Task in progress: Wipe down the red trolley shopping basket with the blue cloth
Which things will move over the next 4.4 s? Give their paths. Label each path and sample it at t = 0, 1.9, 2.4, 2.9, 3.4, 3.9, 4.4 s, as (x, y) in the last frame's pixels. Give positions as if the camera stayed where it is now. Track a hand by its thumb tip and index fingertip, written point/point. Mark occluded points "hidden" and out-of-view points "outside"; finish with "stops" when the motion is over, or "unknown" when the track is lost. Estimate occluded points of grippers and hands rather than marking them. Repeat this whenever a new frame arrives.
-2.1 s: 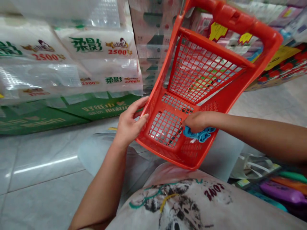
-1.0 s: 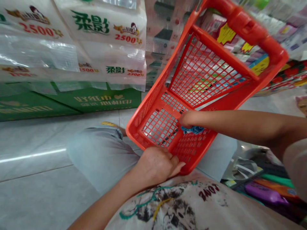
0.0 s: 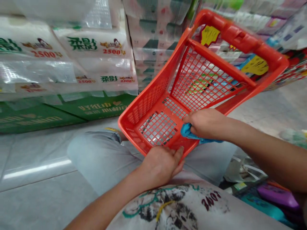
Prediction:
red shopping trolley: (187, 100) (174, 103) (178, 105) (185, 106) (187, 105) (191, 107) (200, 103)
blue cloth: (193, 134) (199, 137) (213, 136) (233, 135) (263, 130) (256, 135) (271, 150)
left hand: (182, 163)/(181, 150) (151, 147)/(153, 149) (151, 148)/(154, 149) (188, 144)/(185, 137) (195, 135)/(188, 135) (220, 140)/(210, 134) (228, 142)/(212, 140)
right hand: (191, 127)/(189, 126) (196, 137)/(190, 139) unknown

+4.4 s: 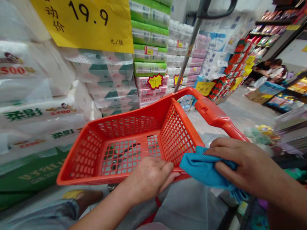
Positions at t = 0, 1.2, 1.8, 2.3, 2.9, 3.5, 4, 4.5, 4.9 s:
red shopping trolley: (146, 142) (156, 145) (157, 152) (154, 154) (163, 140) (152, 141) (150, 154) (148, 151) (139, 151)
blue cloth: (209, 171) (199, 144) (203, 202) (205, 208) (208, 217) (189, 224) (189, 197) (162, 197) (171, 215)
left hand: (176, 175)/(167, 176) (168, 209)/(153, 188) (169, 204)/(157, 178) (168, 195)/(155, 190) (152, 145)/(148, 156) (123, 152)/(135, 158) outside/(131, 218) (110, 208)/(109, 213) (96, 204)/(107, 183)
right hand: (216, 159)/(205, 159) (195, 128)/(191, 129) (197, 191)/(185, 196) unknown

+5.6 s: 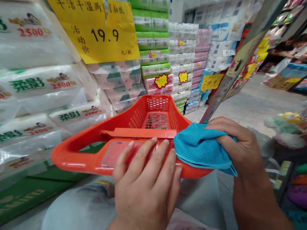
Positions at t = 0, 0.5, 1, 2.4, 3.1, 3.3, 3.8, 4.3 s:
red shopping trolley: (153, 128) (162, 133) (167, 124) (152, 118) (155, 115) (154, 114) (157, 118) (164, 115)
blue cloth: (204, 148) (230, 179) (188, 135) (172, 125) (181, 124) (196, 123) (179, 130) (175, 126)
left hand: (175, 167)/(176, 154) (144, 173)/(159, 167) (158, 153)/(156, 156) (111, 113)/(106, 116) (159, 125)/(160, 119) (160, 126)/(158, 124) (160, 131)/(159, 132) (158, 123)/(156, 123)
right hand: (214, 134)/(203, 135) (216, 147)/(215, 151) (194, 131)/(186, 129) (174, 125)/(171, 122) (190, 123)/(187, 121) (201, 122)/(199, 119) (182, 127)/(179, 126) (178, 125)/(176, 124)

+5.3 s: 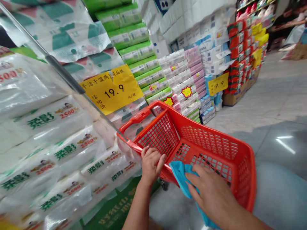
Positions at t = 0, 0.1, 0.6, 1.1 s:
red shopping trolley: (189, 150) (186, 149) (180, 145) (171, 158)
blue cloth: (187, 181) (182, 182) (173, 191) (211, 198)
left hand: (163, 155)/(161, 162) (160, 152)/(158, 160) (153, 151)/(151, 143) (151, 163)/(137, 150)
right hand: (191, 180)/(186, 180) (189, 184)/(185, 185) (172, 187)/(168, 180) (219, 201)/(215, 204)

